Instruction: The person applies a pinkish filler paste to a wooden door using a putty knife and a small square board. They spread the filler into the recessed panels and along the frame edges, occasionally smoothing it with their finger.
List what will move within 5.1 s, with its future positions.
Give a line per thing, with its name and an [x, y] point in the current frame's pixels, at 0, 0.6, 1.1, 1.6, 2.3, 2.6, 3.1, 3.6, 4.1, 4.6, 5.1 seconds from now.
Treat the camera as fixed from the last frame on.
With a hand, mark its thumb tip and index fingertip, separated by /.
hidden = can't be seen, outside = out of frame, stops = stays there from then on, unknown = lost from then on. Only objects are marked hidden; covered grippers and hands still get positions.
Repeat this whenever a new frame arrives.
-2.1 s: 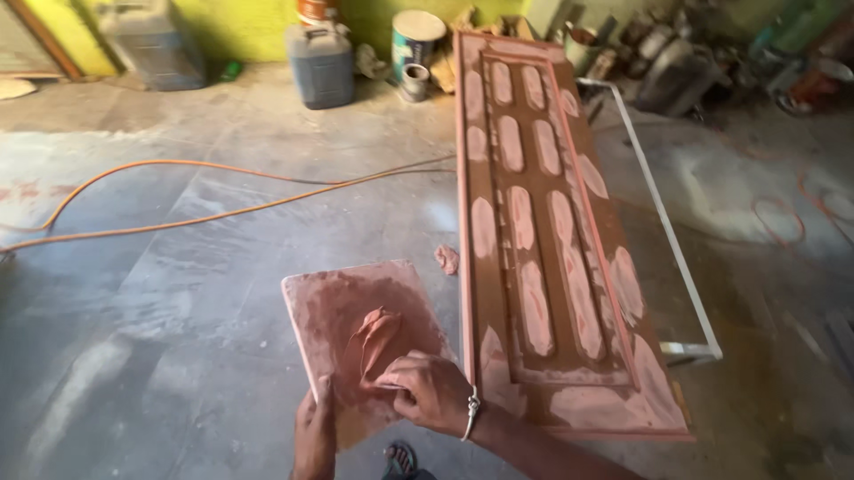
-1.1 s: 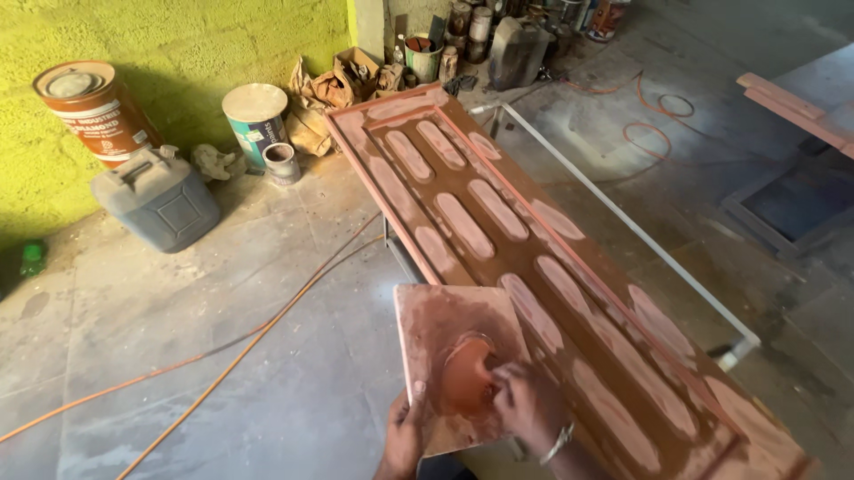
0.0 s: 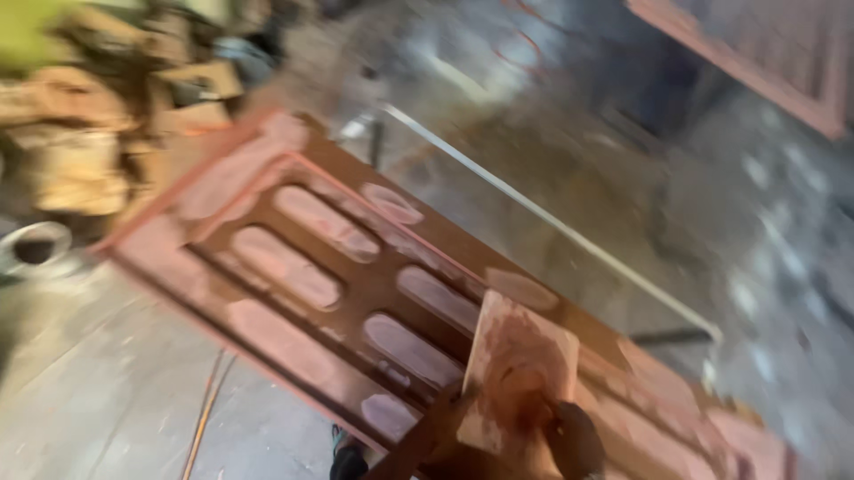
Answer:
square filler mixing board: [518, 383] [521, 351] [518, 358] [524, 374] stops
flat metal putty knife: [540, 407] [525, 354] [526, 370] [496, 381] [472, 376] [402, 350] [199, 323] [127, 319] [170, 331] [172, 325] [167, 330]
left hand: [480, 383]/[485, 386] [486, 349]/[475, 342] [484, 349]/[461, 364] [450, 375]/[440, 381] [407, 396]/[405, 397] [390, 399]/[395, 397] [176, 326]/[186, 303] [104, 328]/[113, 302] [150, 344]/[158, 319] [155, 339]/[161, 314] [148, 345]/[153, 320]
right hand: [549, 414]/[545, 394] [525, 375]/[523, 358] [532, 393]/[530, 378] [509, 387]/[504, 373] [468, 378]/[467, 382] [428, 361]/[406, 353] [250, 307]/[194, 283] [212, 276]/[201, 265] [210, 253]/[193, 250] [190, 250]/[168, 256] [212, 238]/[181, 250]

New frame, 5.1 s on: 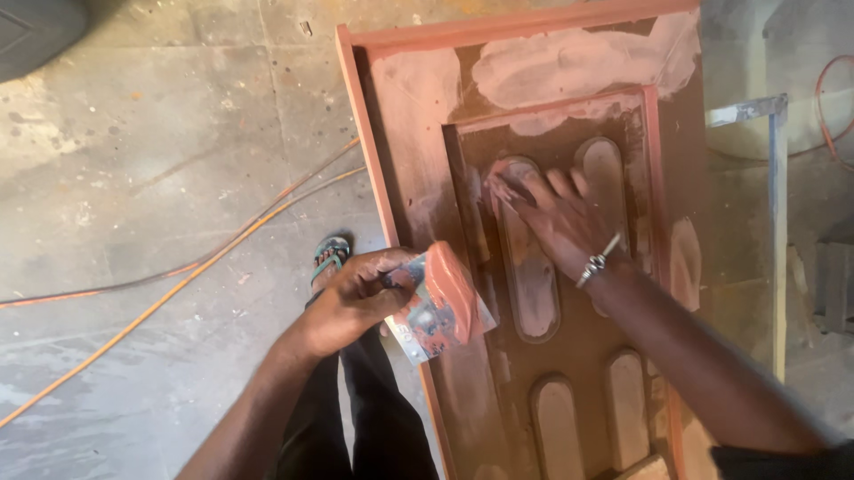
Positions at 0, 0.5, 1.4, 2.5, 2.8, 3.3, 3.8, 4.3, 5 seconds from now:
flat metal putty knife: [439, 304] [425, 308] [425, 332] [417, 383] [406, 413] [404, 414] [396, 420] [398, 424] [476, 462]
left hand: [405, 299]/[431, 269] [396, 306]/[421, 281] [395, 321]/[420, 296] [396, 364]/[418, 345] [380, 399]/[401, 376] [376, 394]/[397, 376] [368, 403]/[389, 376] [374, 406]/[396, 388] [464, 439]/[494, 416]
right hand: [540, 209]/[498, 183] [550, 222]/[492, 207] [531, 265]/[486, 237] [520, 398]/[491, 364] [499, 289]/[461, 272] [503, 274]/[453, 265] [538, 296]/[475, 289] [521, 319]/[475, 313] outside

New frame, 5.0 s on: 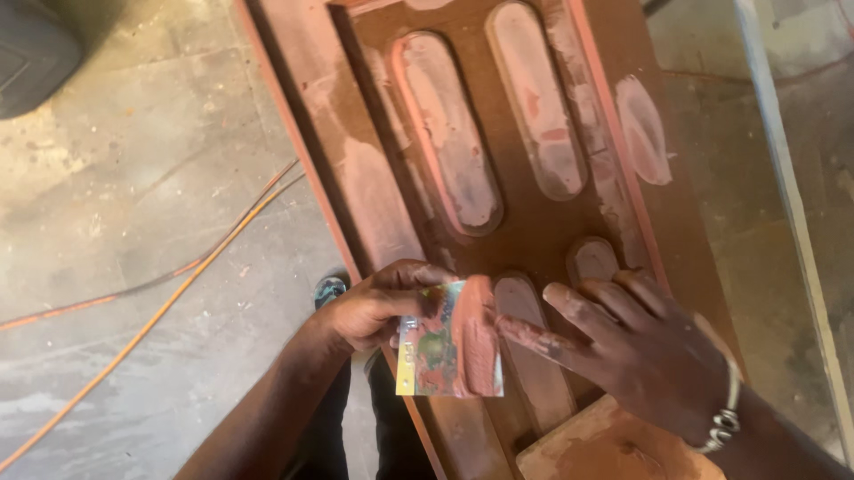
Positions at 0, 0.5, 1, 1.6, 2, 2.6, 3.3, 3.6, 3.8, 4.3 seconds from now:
flat metal putty knife: [450, 339] [498, 260] [492, 167] [436, 77] [436, 103] [449, 183] [526, 257] [527, 271] [503, 254] [469, 186]
left hand: [432, 315]/[465, 293] [485, 233]/[519, 222] [483, 140]/[511, 144] [415, 49]/[433, 50] [411, 77]/[434, 72] [433, 161]/[458, 156] [509, 234]/[534, 226] [511, 233]/[532, 234] [496, 229]/[506, 226] [448, 164]/[466, 157]
right hand: [585, 338]/[513, 318] [598, 274]/[579, 222] [569, 209]/[536, 136] [528, 35]/[498, 3] [536, 68]/[500, 31] [556, 201]/[541, 147] [632, 271]/[611, 224] [600, 299]/[606, 210] [590, 277]/[577, 214] [574, 225]/[559, 183]

